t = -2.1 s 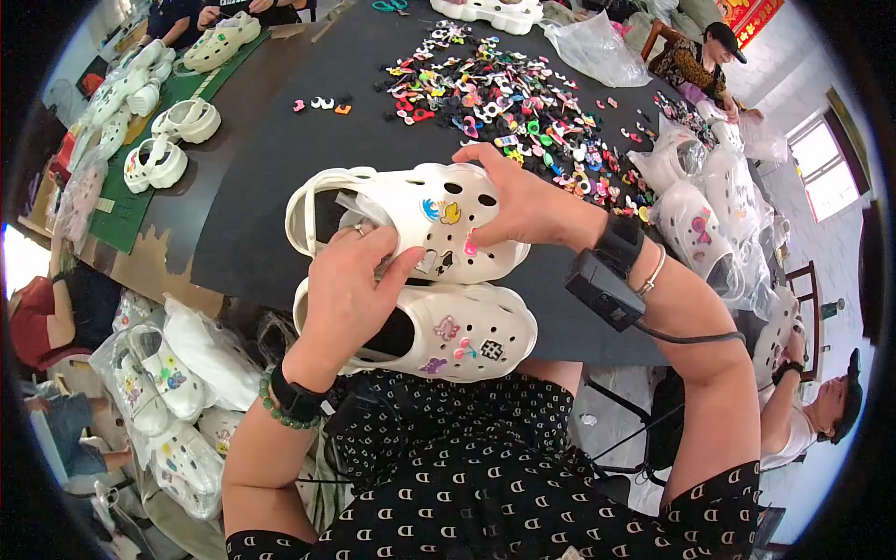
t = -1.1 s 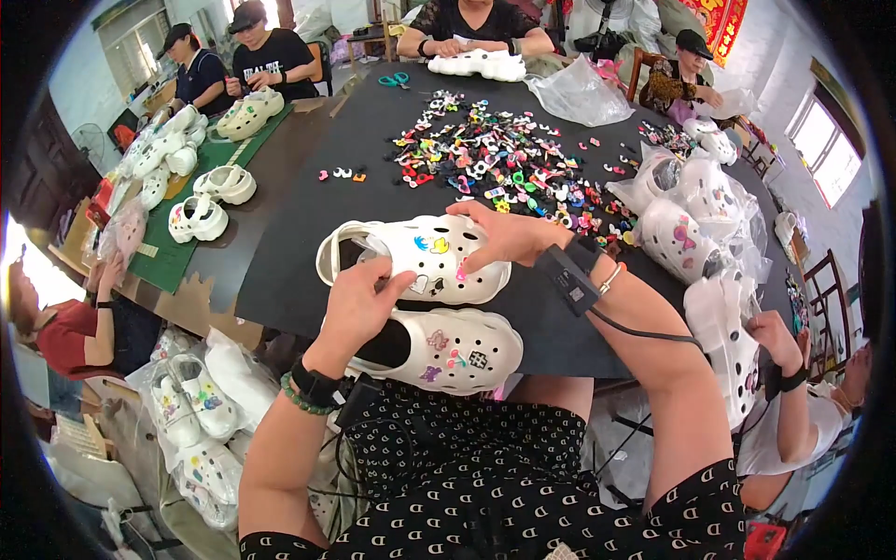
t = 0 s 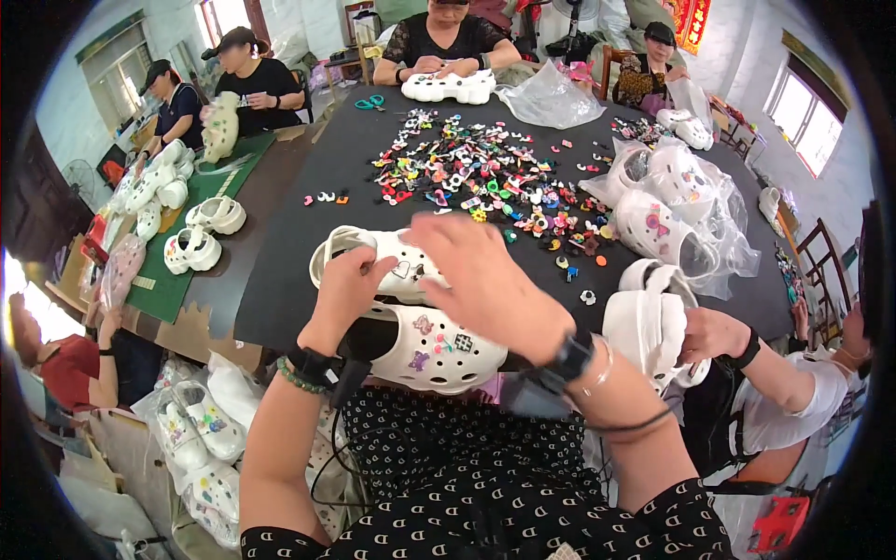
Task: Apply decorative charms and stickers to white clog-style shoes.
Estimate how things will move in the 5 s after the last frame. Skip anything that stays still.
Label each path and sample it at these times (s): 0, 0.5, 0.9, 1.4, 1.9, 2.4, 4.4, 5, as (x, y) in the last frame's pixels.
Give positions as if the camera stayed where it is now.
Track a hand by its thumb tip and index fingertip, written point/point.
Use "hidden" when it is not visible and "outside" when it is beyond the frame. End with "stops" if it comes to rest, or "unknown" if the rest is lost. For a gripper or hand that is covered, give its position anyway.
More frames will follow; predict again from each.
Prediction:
white clog with blue and yellow charms: (392, 265) (401, 267) (399, 271) (402, 266) (390, 266) (373, 279) (154, 274) (154, 274)
white clog with pink and purple charms: (420, 347) (420, 347) (420, 347) (420, 347) (403, 392) (387, 443) (181, 253) (181, 253)
white clog with rainbow and cupcake charms: (644, 325) (644, 325) (609, 284) (605, 270) (613, 282) (613, 282) (613, 282) (628, 278)
left hand: (392, 263)/(367, 274) (369, 256)/(358, 241) (357, 336)/(356, 291) (360, 288)/(361, 277) (358, 299)/(357, 292) (334, 312)/(327, 301) (267, 199)/(266, 196) (625, 277)/(634, 240)
right hand: (429, 283)/(410, 235) (612, 377)/(632, 313) (602, 366)/(622, 301) (589, 339)/(600, 292) (413, 427)/(408, 385) (408, 467)/(400, 460) (511, 354)/(499, 338) (623, 357)/(629, 335)

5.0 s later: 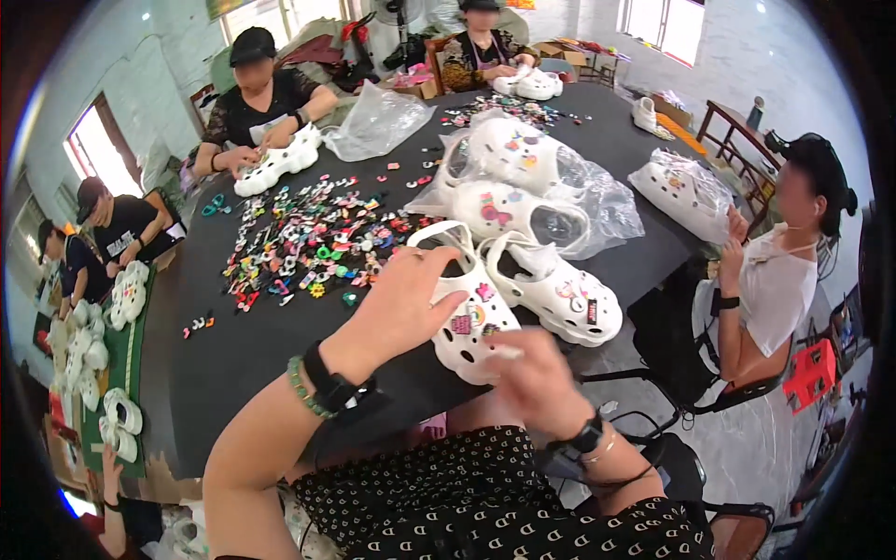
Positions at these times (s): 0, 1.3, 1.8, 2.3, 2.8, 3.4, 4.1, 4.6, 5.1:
white clog with rainbow and cupcake charms: (465, 301) (246, 429) (254, 421) (255, 418) (255, 419) stops
white clog with bicycle charm: (557, 290) (259, 370) (268, 368) (271, 366) (265, 366) (264, 369) (257, 369) (264, 371) (267, 369)
left hand: (462, 300)/(457, 255) (244, 397)/(220, 370) (247, 390)/(245, 366) (259, 383)/(250, 364) (250, 385)/(247, 365) (230, 381)/(233, 367) (247, 389)/(242, 375) (250, 384)/(244, 381) (252, 383)/(242, 380)
right hand: (500, 381)/(490, 361) (333, 395)/(319, 343) (347, 407)/(322, 353) (348, 399)/(325, 350) (331, 397)/(317, 348) (330, 390)/(314, 351) (315, 406)/(294, 382) (281, 382)/(291, 351) (285, 376)/(298, 349)

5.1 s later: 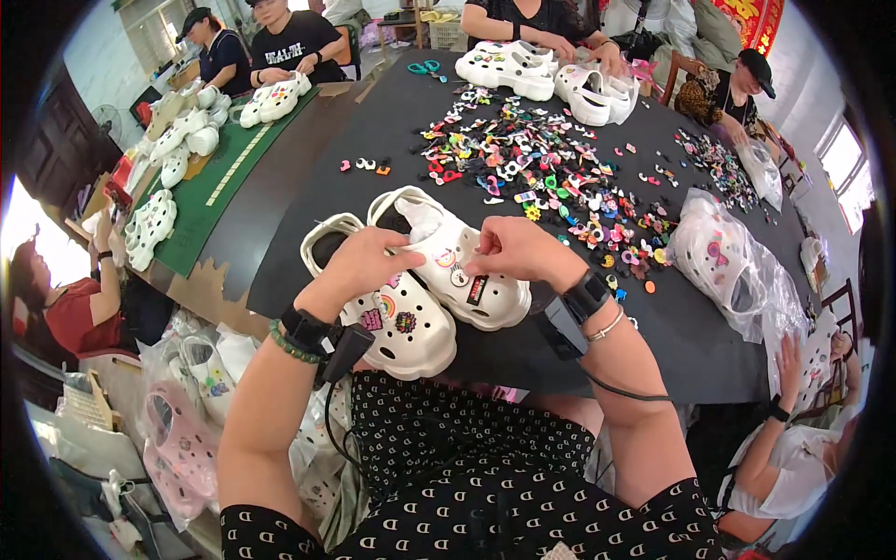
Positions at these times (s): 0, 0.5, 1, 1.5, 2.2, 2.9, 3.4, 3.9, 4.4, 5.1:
white clog with rainbow and cupcake charms: (382, 301) (389, 299) (386, 299) (391, 296) (387, 300) (384, 297) (388, 298) (390, 298) (271, 204) (193, 178)
white clog with bicycle charm: (451, 258) (452, 257) (453, 258) (458, 255) (458, 251) (456, 252) (458, 249) (455, 248) (278, 138) (213, 198)
left hand: (420, 261)/(399, 249) (425, 260)/(405, 247) (424, 261)/(404, 248) (421, 257)/(405, 244) (422, 258)/(408, 245) (423, 260)/(406, 249) (423, 261)/(405, 246) (419, 259)/(403, 248) (215, 176)/(222, 171) (383, 280)/(371, 249)
right hand: (466, 275)/(492, 257) (484, 269)/(482, 260) (493, 235)/(493, 241) (534, 242)/(549, 225) (395, 333)/(418, 311) (395, 333)/(415, 318) (412, 331)/(420, 326) (407, 327)/(422, 319) (546, 325)/(559, 327) (733, 269)/(762, 254)

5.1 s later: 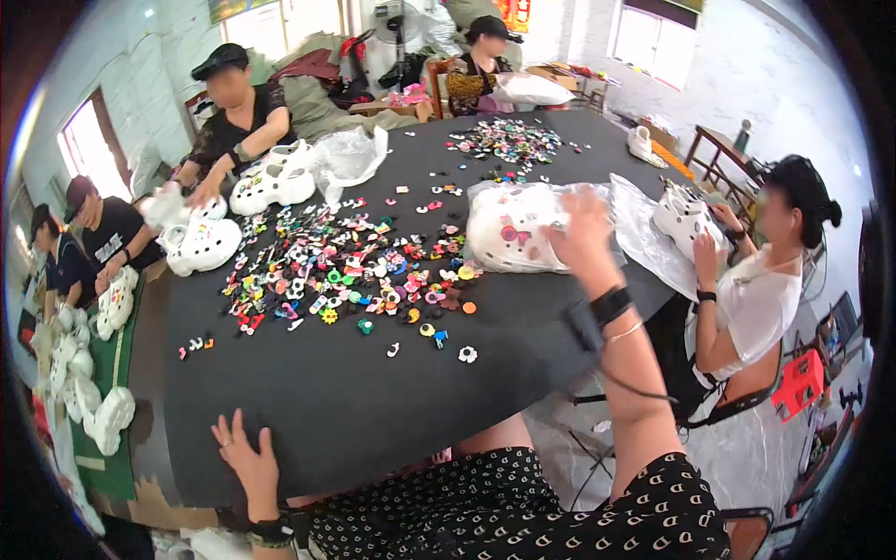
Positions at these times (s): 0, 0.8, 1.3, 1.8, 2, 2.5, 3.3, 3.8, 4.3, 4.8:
bagged pair of pink clogs: hidden hidden hidden (134, 512) (256, 474) (424, 352) hidden hidden hidden (548, 192)
bagged pair of white clogs with flower charms: outside outside outside outside outside outside outside outside (116, 522) (301, 418)
left hand: (258, 435)/(234, 415) (187, 510)/(163, 507) unknown

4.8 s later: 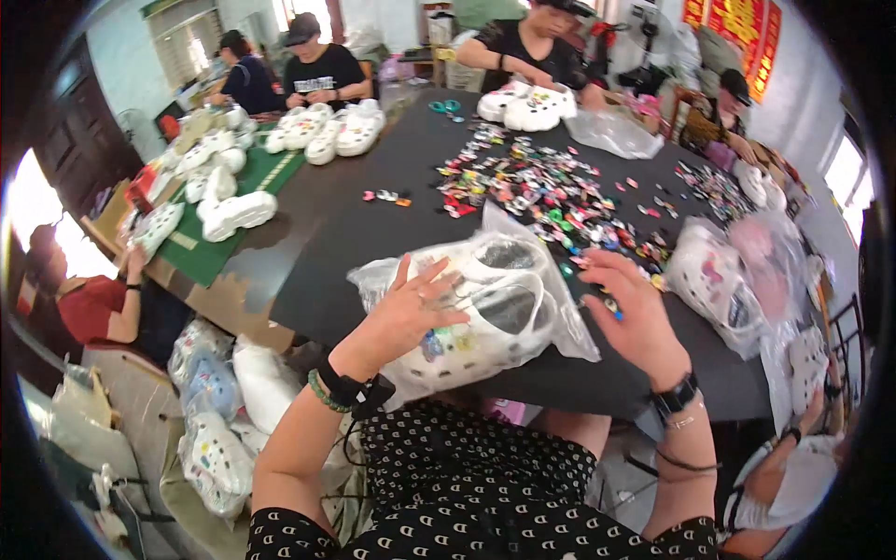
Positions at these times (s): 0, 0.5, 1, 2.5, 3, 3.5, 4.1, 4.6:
white clog with yellow and teal charms: (217, 459) (217, 459) (217, 459) (217, 459) (217, 459) (213, 476) (324, 331) (409, 332)
white clog with blue charms: hidden hidden hidden hidden hidden (221, 438) (291, 261) (397, 269)
clear plastic slipper bag: (217, 459) (217, 459) (217, 459) (217, 459) (217, 459) (216, 456) (313, 292) (407, 300)
left hand: (430, 319)/(456, 316) (337, 307)/(326, 282) (364, 339)/(375, 334) (366, 360)/(366, 353) (217, 407)/(194, 407) (200, 444)/(201, 443) (310, 327)/(325, 324) (366, 339)/(366, 311)
right hand: (592, 303)/(591, 278) (559, 311)/(579, 290) (566, 287)/(585, 251) (645, 207)/(640, 207) (630, 199)/(625, 196) (690, 240)/(691, 234) (591, 316)/(593, 317) (529, 320)/(529, 296)

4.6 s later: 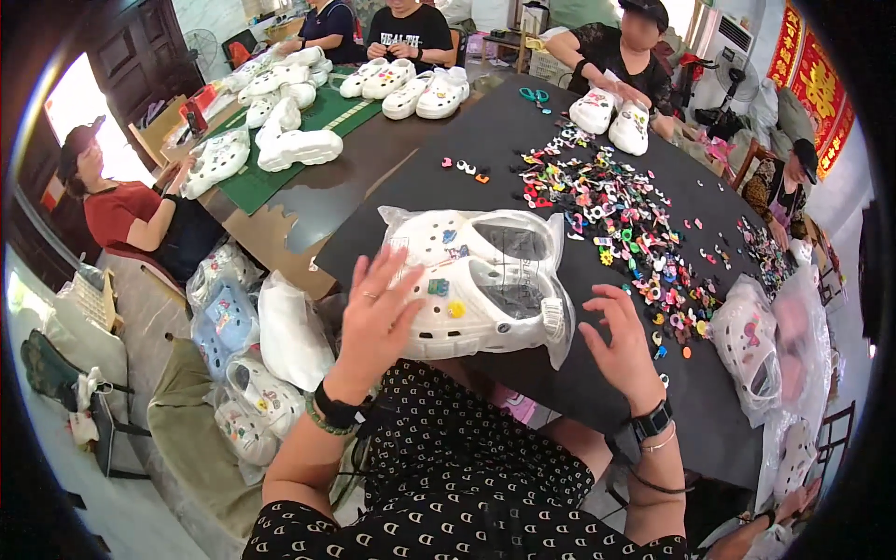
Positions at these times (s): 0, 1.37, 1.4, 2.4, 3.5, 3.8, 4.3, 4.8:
white clog with yellow and teal charms: (469, 312) (467, 333) (473, 333) (547, 388) (544, 310) (521, 309) (507, 309) (491, 315)
white clog with blue charms: (473, 245) (479, 263) (479, 262) (571, 291) (607, 292) (595, 313) (596, 323) (634, 327)
clear plastic slipper bag: (476, 280) (475, 299) (479, 298) (427, 318) (446, 287) (451, 278) (393, 290) (398, 296)
left hand: (421, 309)/(430, 281) (391, 311)/(391, 291) (389, 308)/(393, 291) (302, 276)/(319, 278) (416, 324)/(418, 295) (466, 345)/(467, 305) (341, 275)/(337, 256) (394, 255)/(394, 248)
right hand: (585, 331)/(593, 307) (538, 320)/(537, 296) (543, 318)/(541, 298) (639, 365)/(645, 350) (599, 340)/(613, 339) (560, 339)/(575, 345) (563, 372)/(584, 356) (448, 348)/(422, 284)

